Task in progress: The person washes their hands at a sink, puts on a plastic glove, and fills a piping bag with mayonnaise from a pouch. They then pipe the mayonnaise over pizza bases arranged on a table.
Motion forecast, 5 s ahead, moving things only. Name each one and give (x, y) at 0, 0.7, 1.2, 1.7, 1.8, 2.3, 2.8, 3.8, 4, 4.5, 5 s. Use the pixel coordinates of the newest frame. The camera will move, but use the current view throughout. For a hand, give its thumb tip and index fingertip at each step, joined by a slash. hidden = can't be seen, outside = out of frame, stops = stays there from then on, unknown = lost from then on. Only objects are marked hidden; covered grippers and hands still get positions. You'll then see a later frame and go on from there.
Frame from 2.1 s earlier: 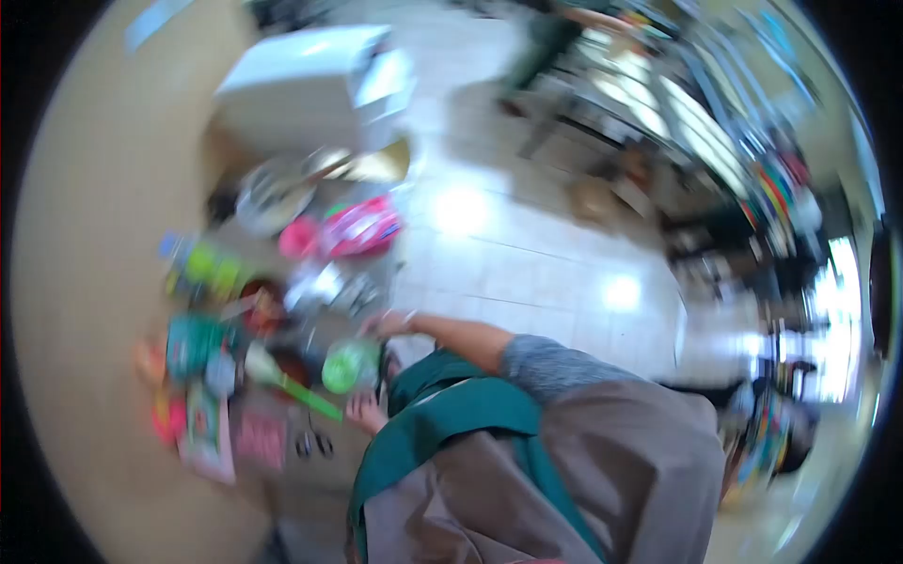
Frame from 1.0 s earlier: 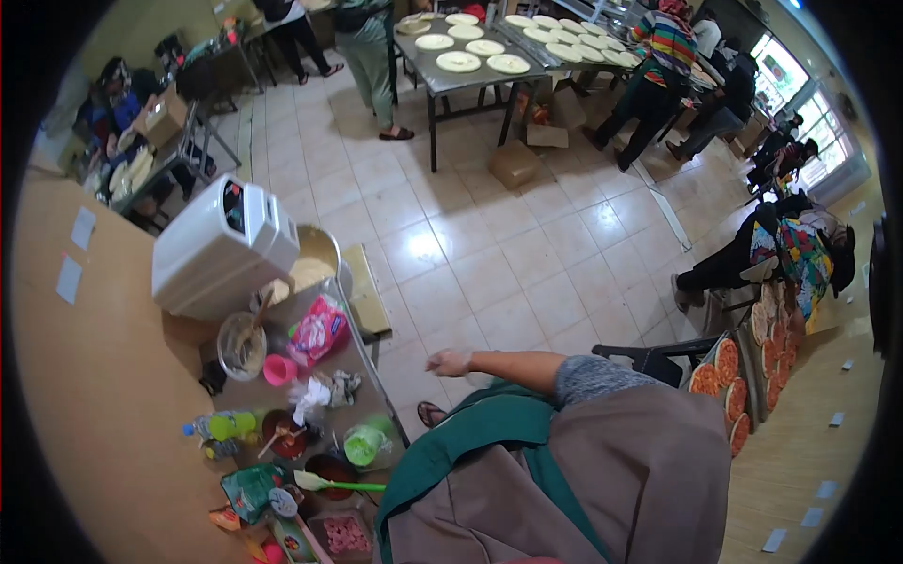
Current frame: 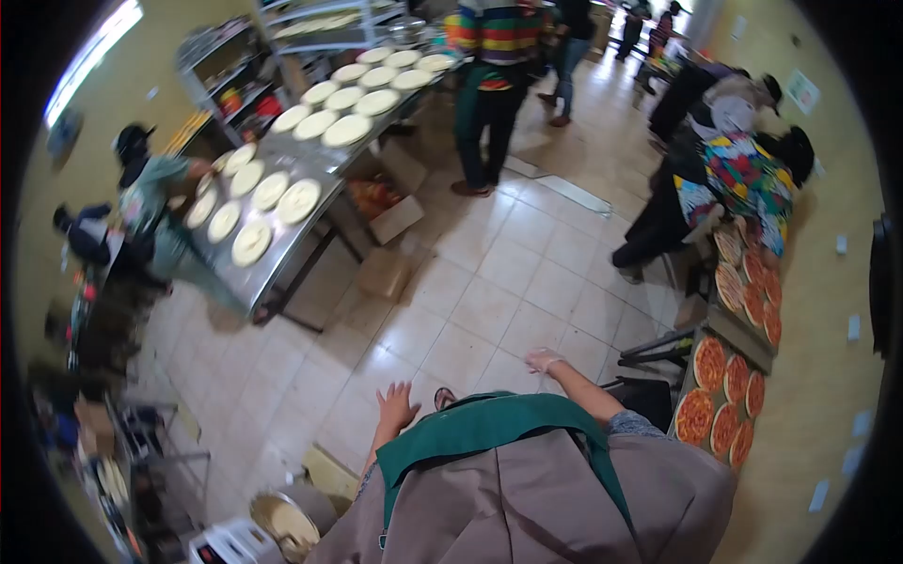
orange and red mayonnaise pouch: hidden hidden hidden hidden hidden (384, 202) (414, 204) outside outside outside outside
left hand: (419, 403)/(407, 387) (437, 380)/(433, 392) (434, 266)/(433, 272) (446, 209)/(446, 215) (434, 211)/(434, 218) (439, 226)/(439, 235) (436, 239)/(434, 243) outside outside outside outside
right hand: (522, 361)/(522, 361) (491, 210)/(496, 212) (424, 193)/(426, 194) (385, 206)/(383, 202) (377, 209)/(375, 205) (367, 207)/(369, 206) (408, 204)/(403, 204) outside outside outside outside

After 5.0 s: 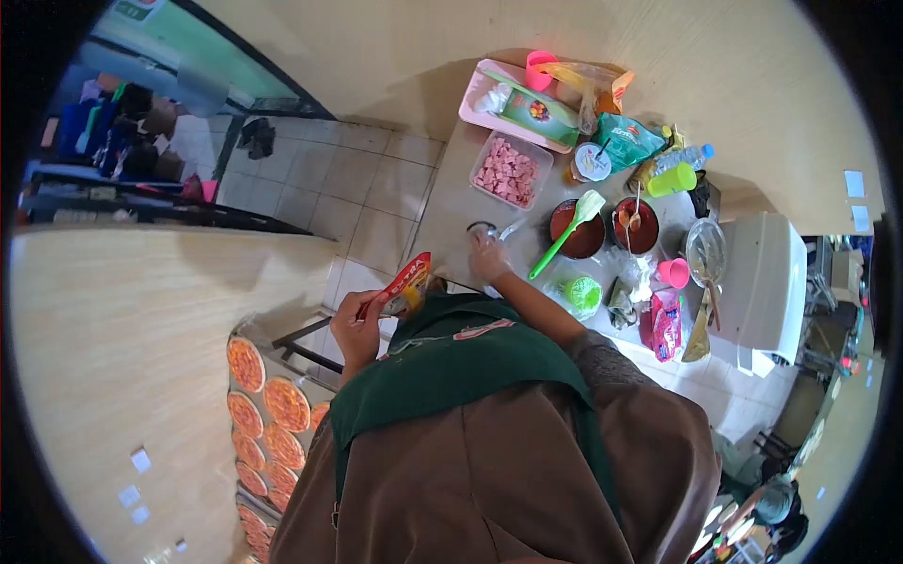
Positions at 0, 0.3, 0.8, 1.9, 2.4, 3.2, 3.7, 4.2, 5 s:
orange and red mayonnaise pouch: (405, 285) (413, 239) (432, 214) (413, 218) (411, 220) (411, 217) (408, 216) (406, 218) (571, 356)
black-handled scissors: (490, 233) (492, 246) (489, 241) (411, 205) (411, 212) (435, 224) (508, 257) (519, 265) (519, 265)
left hand: (382, 298)/(379, 294) (393, 250)/(392, 245) (416, 206)/(415, 200) (394, 213)/(393, 206) (400, 212)/(399, 209) (397, 191)/(399, 190) (495, 220)/(497, 214) (378, 215)/(382, 210) (545, 380)/(569, 354)
right hand: (473, 254)/(476, 235) (493, 259)/(507, 244) (493, 247)/(518, 244) (438, 216)/(436, 204) (429, 219)/(430, 209) (446, 228)/(453, 222) (504, 265)/(511, 267) (426, 227)/(440, 212) (608, 323)/(613, 304)

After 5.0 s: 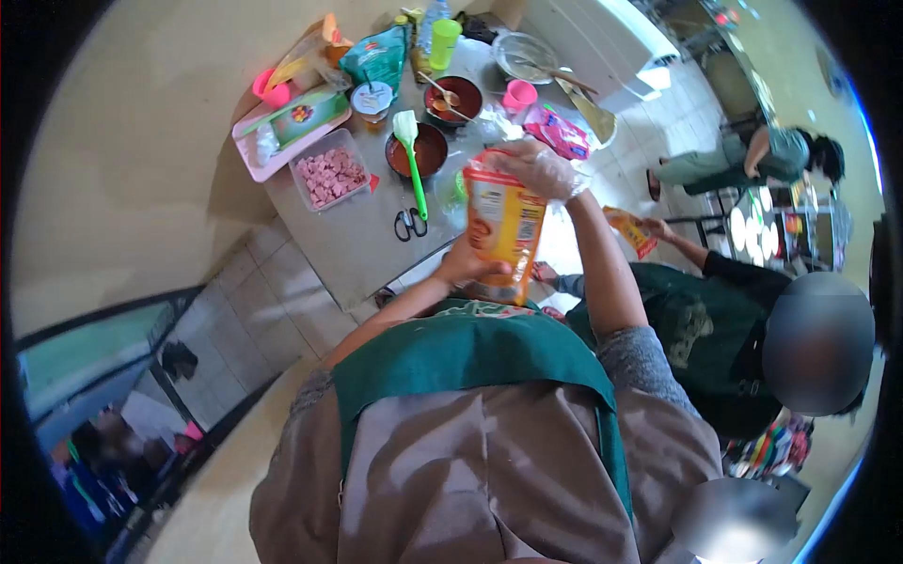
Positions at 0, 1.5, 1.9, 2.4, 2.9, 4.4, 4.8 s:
orange and red mayonnaise pouch: (502, 230) (533, 198) (531, 186) (529, 180) (533, 175) (489, 54) (490, 52)
left hand: (506, 267)/(502, 230) (532, 186)/(534, 183) (536, 180)/(535, 174) (539, 177)/(534, 170) (551, 172)/(538, 167) (490, 251)/(479, 249) (480, 238)/(474, 237)
right hand: (497, 176)/(485, 161) (486, 170)/(488, 165) (483, 165)/(482, 160) (485, 157)/(484, 155) (508, 148)/(504, 146) (492, 24)/(491, 24) (499, 27)/(498, 27)

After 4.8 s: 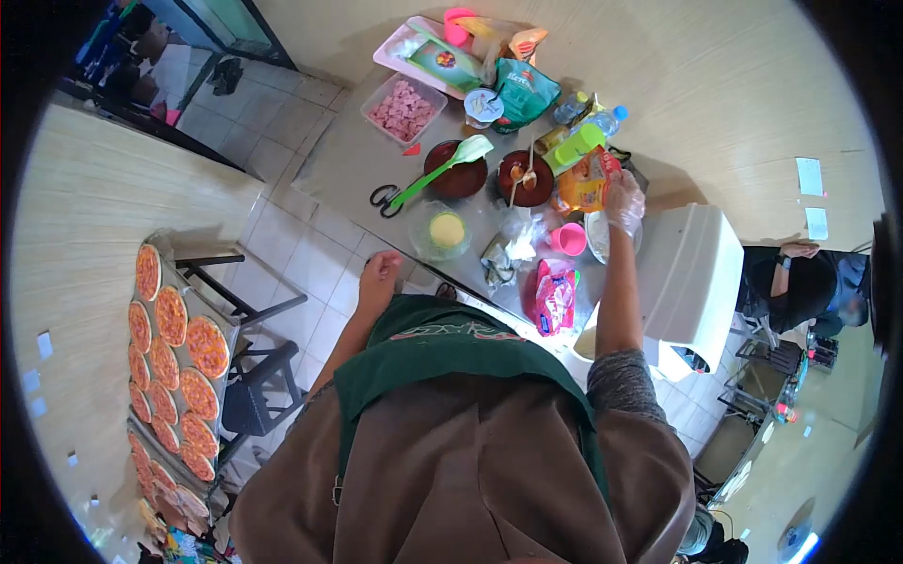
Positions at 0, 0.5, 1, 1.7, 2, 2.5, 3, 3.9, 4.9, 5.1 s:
clear plastic piping bag: (442, 231) (444, 233) (446, 223) (445, 221) (442, 221) (441, 216) (455, 186) (170, 453) (119, 422) (118, 421)
left hand: (395, 262)/(395, 257) (411, 226)/(412, 232) (384, 240)/(384, 236) (427, 251)/(412, 229) (427, 254)/(415, 233) (450, 248)/(435, 223) (439, 253)/(408, 229) (162, 451)/(162, 431) (201, 470)/(204, 455) (195, 467)/(198, 454)
right hand: (615, 173)/(617, 175) (468, 239)/(475, 239) (505, 226)/(506, 225) (474, 242)/(484, 219) (470, 251)/(483, 210) (437, 226)/(444, 204) (464, 177)/(475, 149) (158, 474)/(155, 457) (96, 416)/(100, 422) (95, 412)/(101, 420)

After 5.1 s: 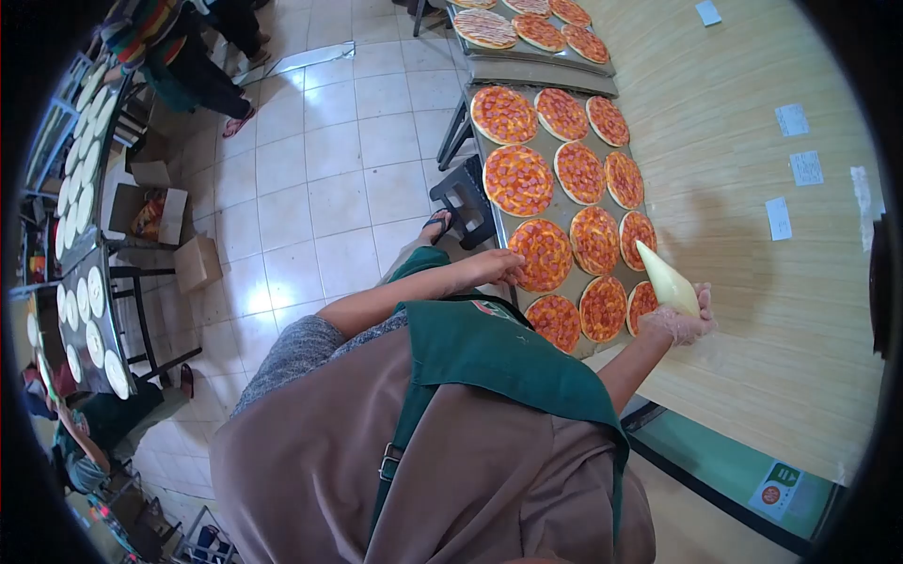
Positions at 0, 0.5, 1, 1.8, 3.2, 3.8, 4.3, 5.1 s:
clear plastic piping bag: (670, 285) (617, 181) (588, 89) (580, 93) (571, 102) (563, 102) (571, 107) (562, 111)
left hand: (523, 257)/(524, 268) (594, 155)/(611, 180) (584, 87)/(588, 93) (571, 92)/(577, 102) (567, 100)/(575, 111) (554, 101)/(566, 115) (565, 100)/(577, 113) (554, 111)/(565, 126)
right hand: (710, 316)/(703, 301) (670, 202)/(651, 190) (612, 85)/(597, 88) (601, 80)/(591, 88) (586, 98)/(597, 98) (594, 95)/(595, 103) (582, 107)/(594, 106) (595, 103)/(586, 109)

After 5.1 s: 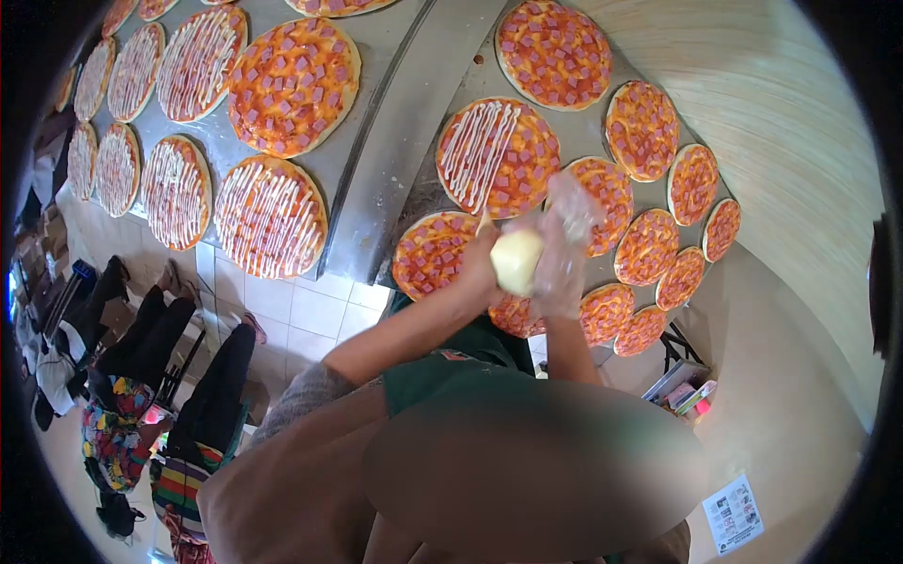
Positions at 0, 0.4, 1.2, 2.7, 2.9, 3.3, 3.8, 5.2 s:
clear plastic piping bag: (521, 258) (549, 215) (581, 189) (592, 214) (568, 263) (578, 254) (594, 226) (459, 297)
left hand: (494, 207)/(529, 208) (518, 175)/(550, 182) (542, 161)/(566, 170) (563, 176)/(588, 189) (540, 214)/(565, 222) (556, 207)/(574, 215) (568, 195)/(586, 203) (423, 263)/(447, 264)
right hand: (561, 203)/(547, 196) (589, 183)/(571, 182) (620, 169)/(593, 172) (628, 190)/(604, 192) (615, 224)/(595, 218) (631, 219)/(602, 219) (630, 210)/(606, 214) (465, 296)/(466, 274)

